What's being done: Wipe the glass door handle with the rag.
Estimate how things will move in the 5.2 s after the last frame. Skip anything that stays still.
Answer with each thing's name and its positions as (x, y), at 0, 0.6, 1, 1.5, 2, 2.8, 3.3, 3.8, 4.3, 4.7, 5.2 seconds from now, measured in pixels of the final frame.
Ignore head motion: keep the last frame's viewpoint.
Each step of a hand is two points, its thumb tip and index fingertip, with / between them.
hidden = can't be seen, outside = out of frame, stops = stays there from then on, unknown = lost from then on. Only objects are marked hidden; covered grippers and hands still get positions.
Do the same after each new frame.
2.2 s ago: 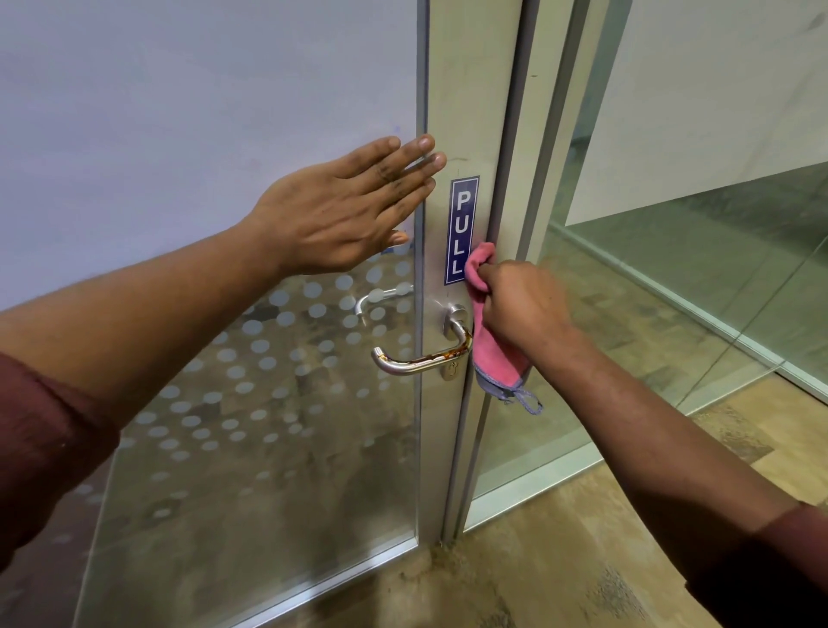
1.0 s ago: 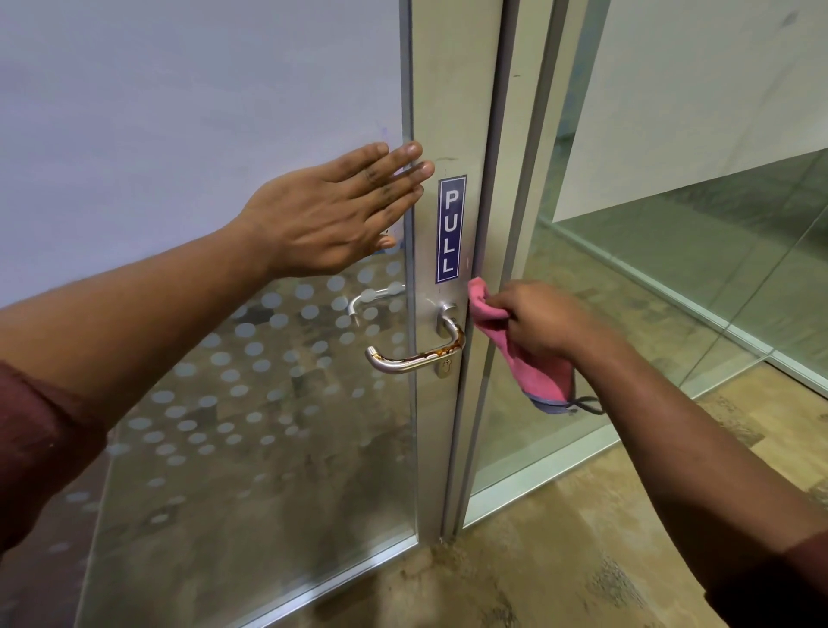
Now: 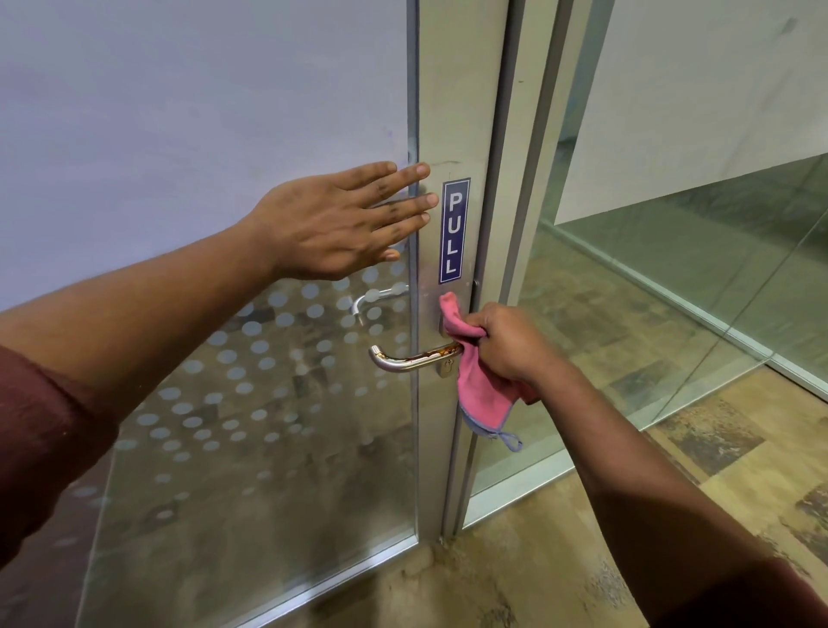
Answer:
pink rag with grey trim: (481, 378) (454, 397) (428, 402) (397, 410) (443, 393) (428, 403) (369, 405) (432, 430) (484, 476) (479, 397) (461, 383)
right hand: (473, 340)/(458, 350) (466, 359)/(451, 368) (439, 358)/(430, 356) (418, 368)/(408, 367) (438, 348)/(427, 353) (420, 370)/(406, 369) (396, 372)/(380, 381) (422, 364)/(414, 385) (469, 401)/(480, 391) (484, 348)/(489, 338) (450, 337)/(454, 321)

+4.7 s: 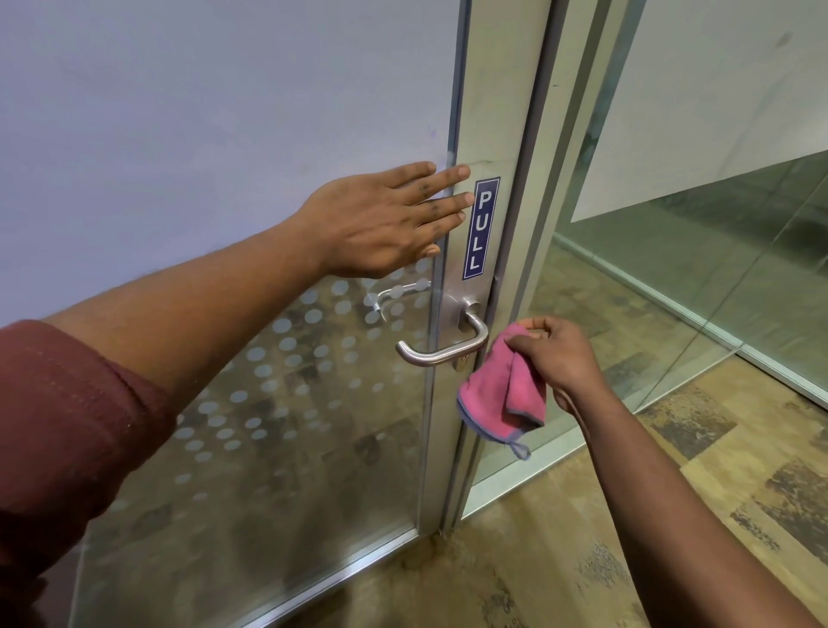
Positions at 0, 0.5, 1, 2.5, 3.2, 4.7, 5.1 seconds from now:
pink rag with grey trim: (505, 388) (485, 375) (489, 393) (500, 352) (487, 407) (817, 394) outside
left hand: (439, 246)/(467, 201) (438, 242)/(465, 196) (440, 241)/(467, 195) (439, 242)/(466, 195) (443, 240)/(468, 195) (706, 375)/(720, 397) outside
right hand: (508, 341)/(512, 332) (474, 331)/(475, 315) (478, 326)/(475, 316) (457, 303)/(465, 316) (472, 339)/(459, 344) outside outside

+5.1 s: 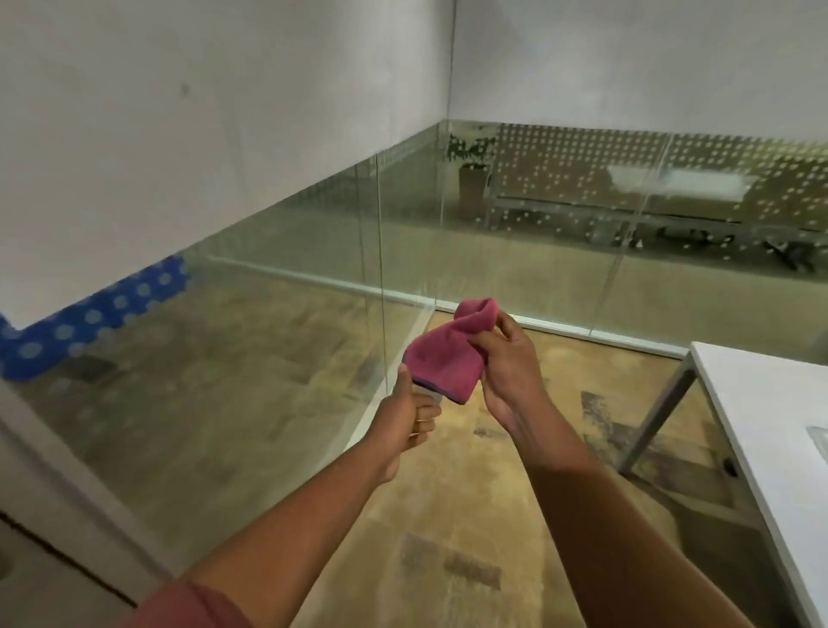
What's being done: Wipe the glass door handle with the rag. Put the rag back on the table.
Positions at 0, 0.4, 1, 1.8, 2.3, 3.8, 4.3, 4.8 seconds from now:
pink rag with grey trim: (450, 352) (526, 323) (611, 301) (779, 306) outside outside outside outside
left hand: (402, 365)/(439, 401) (508, 331)/(533, 368) (600, 293)/(594, 276) (777, 288)/(776, 284) outside outside outside outside
right hand: (464, 338)/(470, 308) (550, 313)/(555, 292) (653, 291)/(642, 297) (823, 342)/(793, 343) outside outside outside outside

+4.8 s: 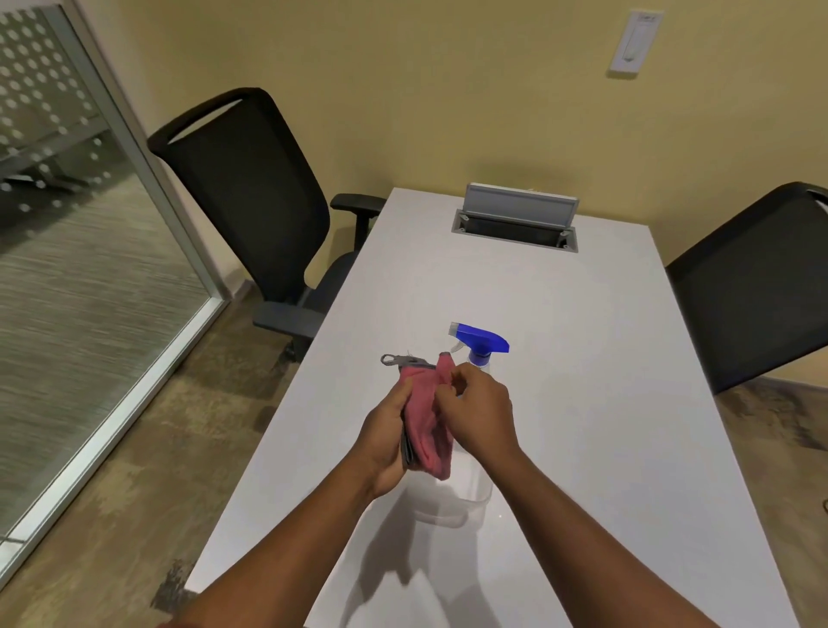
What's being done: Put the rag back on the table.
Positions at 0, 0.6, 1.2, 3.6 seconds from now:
pink rag with grey trim: (427, 414) (418, 411) (448, 413) (448, 444)
left hand: (410, 377)/(440, 383) (417, 375)/(428, 377) (409, 380)/(410, 381) (446, 486)/(447, 471)
right hand: (444, 386)/(446, 396) (430, 392)/(405, 386) (470, 417)/(472, 406) (461, 470)/(474, 463)

